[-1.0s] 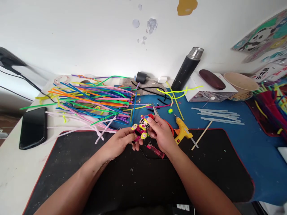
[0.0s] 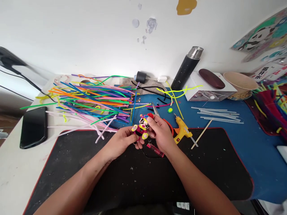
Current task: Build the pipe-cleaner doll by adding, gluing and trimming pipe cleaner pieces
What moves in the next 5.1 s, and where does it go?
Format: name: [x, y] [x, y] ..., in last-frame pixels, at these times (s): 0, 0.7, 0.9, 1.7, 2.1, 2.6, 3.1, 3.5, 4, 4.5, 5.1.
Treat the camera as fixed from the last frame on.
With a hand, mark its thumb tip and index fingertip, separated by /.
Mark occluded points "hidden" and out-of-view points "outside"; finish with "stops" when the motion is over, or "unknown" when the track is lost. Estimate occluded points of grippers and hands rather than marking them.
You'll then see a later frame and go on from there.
left hand: [144, 136]/[144, 139] [145, 135]/[148, 139] [145, 135]/[148, 139] [146, 136]/[149, 137] [146, 137]/[146, 139] [145, 136]/[148, 140] [144, 135]/[152, 139] [144, 137]/[152, 140] [147, 140]/[148, 142] stops
right hand: [147, 116]/[146, 120] [149, 116]/[147, 120] [150, 115]/[148, 119] [149, 115]/[149, 122] [148, 116]/[148, 122] [149, 115]/[150, 125] stops

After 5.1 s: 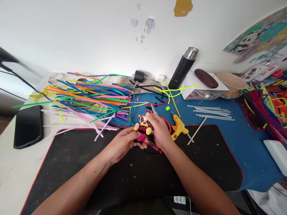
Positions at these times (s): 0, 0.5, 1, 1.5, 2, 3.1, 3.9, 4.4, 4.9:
pink and yellow pipe-cleaner doll: [143, 128] [142, 128] [145, 129] [146, 128] [146, 128] [122, 107] [126, 111] stops
left hand: [144, 133]/[147, 137] [146, 136]/[145, 139] [144, 134]/[151, 136] [144, 133]/[152, 136] [144, 133]/[150, 134] [123, 113]/[126, 112] [127, 117]/[128, 120] [125, 115]/[130, 115] [127, 116]/[130, 116]
right hand: [146, 112]/[148, 122] [145, 112]/[148, 123] [147, 111]/[148, 122] [147, 111]/[147, 122] [147, 110]/[147, 121] [159, 124]/[159, 130] [149, 131]/[148, 130] stops

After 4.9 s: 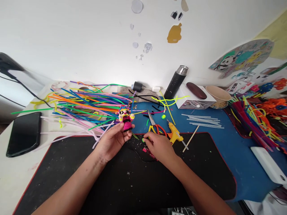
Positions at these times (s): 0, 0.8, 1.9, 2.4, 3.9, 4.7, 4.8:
pink and yellow pipe-cleaner doll: [126, 119] [126, 118] [129, 121] [130, 122] [141, 134] [133, 128] [133, 128]
yellow hot glue gun: [175, 133] [175, 133] [178, 134] [178, 135] [169, 135] [144, 130] [144, 128]
left hand: [126, 123]/[129, 124] [127, 123]/[129, 123] [128, 125]/[132, 126] [129, 126]/[132, 127] [140, 139]/[145, 137] [131, 132]/[135, 136] [130, 132]/[135, 135]
right hand: [146, 139]/[144, 139] [169, 126]/[167, 128] [168, 143]/[174, 141] [175, 141]/[178, 142] [159, 149]/[159, 146] [145, 141]/[138, 139] [148, 134]/[138, 137]

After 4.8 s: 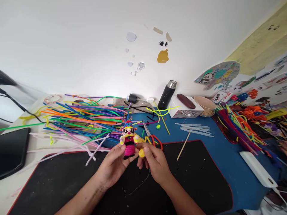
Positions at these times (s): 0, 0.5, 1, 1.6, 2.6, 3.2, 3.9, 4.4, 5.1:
pink and yellow pipe-cleaner doll: [129, 140] [129, 143] [132, 155] [119, 141] [114, 127] [116, 129] stops
yellow hot glue gun: [139, 142] [124, 134] [128, 136] [152, 132] [149, 139] [143, 144] stops
left hand: [126, 145]/[131, 147] [127, 150]/[132, 150] [127, 161]/[137, 154] [115, 148]/[123, 148] [114, 131]/[117, 133] [117, 134]/[119, 132] [118, 135]/[121, 131] [119, 134]/[121, 134] [119, 134]/[120, 136]
right hand: [144, 146]/[134, 149] [139, 144]/[137, 142] [141, 154]/[132, 156] [142, 150]/[144, 150] [147, 148]/[137, 148] [138, 150]/[136, 162] [137, 150]/[139, 167] stops

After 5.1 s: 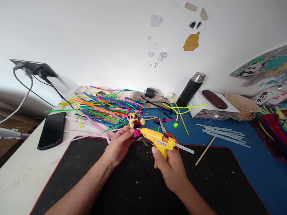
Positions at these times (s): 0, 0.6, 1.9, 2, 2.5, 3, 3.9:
pink and yellow pipe-cleaner doll: [135, 124] [135, 124] [136, 124] [135, 122] [127, 119] [130, 120] [135, 124]
yellow hot glue gun: [159, 140] [161, 140] [163, 141] [164, 142] [195, 144] [188, 140] [187, 139]
left hand: [136, 128]/[136, 130] [136, 128]/[137, 128] [137, 129]/[138, 128] [135, 127]/[135, 126] [128, 123]/[128, 123] [132, 126]/[132, 127] [136, 130]/[138, 129]
right hand: [152, 146]/[156, 164] [154, 146]/[158, 165] [156, 147]/[160, 166] [156, 147]/[160, 167] [196, 143]/[183, 143] [190, 149]/[189, 163] [155, 148]/[154, 147]

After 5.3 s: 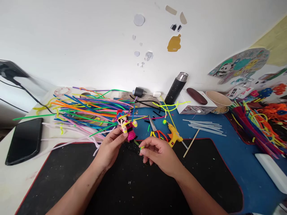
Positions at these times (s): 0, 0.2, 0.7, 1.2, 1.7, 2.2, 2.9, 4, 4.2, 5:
pink and yellow pipe-cleaner doll: [127, 125] [128, 126] [132, 129] [133, 131] [133, 131] [132, 130] [134, 131] stops
small green and yellow pipe-cleaner coil: [142, 149] [142, 147] [140, 146] [139, 141] stops
left hand: [128, 132]/[130, 129] [130, 133]/[131, 130] [133, 137]/[135, 132] [134, 138]/[137, 130] [134, 140]/[136, 131] [134, 138]/[136, 131] [135, 138]/[138, 132] [135, 140]/[137, 134] stops
right hand: [140, 150]/[139, 149] [141, 147]/[136, 146] [137, 148]/[141, 150] [138, 141]/[142, 148] [138, 141]/[143, 145] [140, 141]/[138, 142] stops

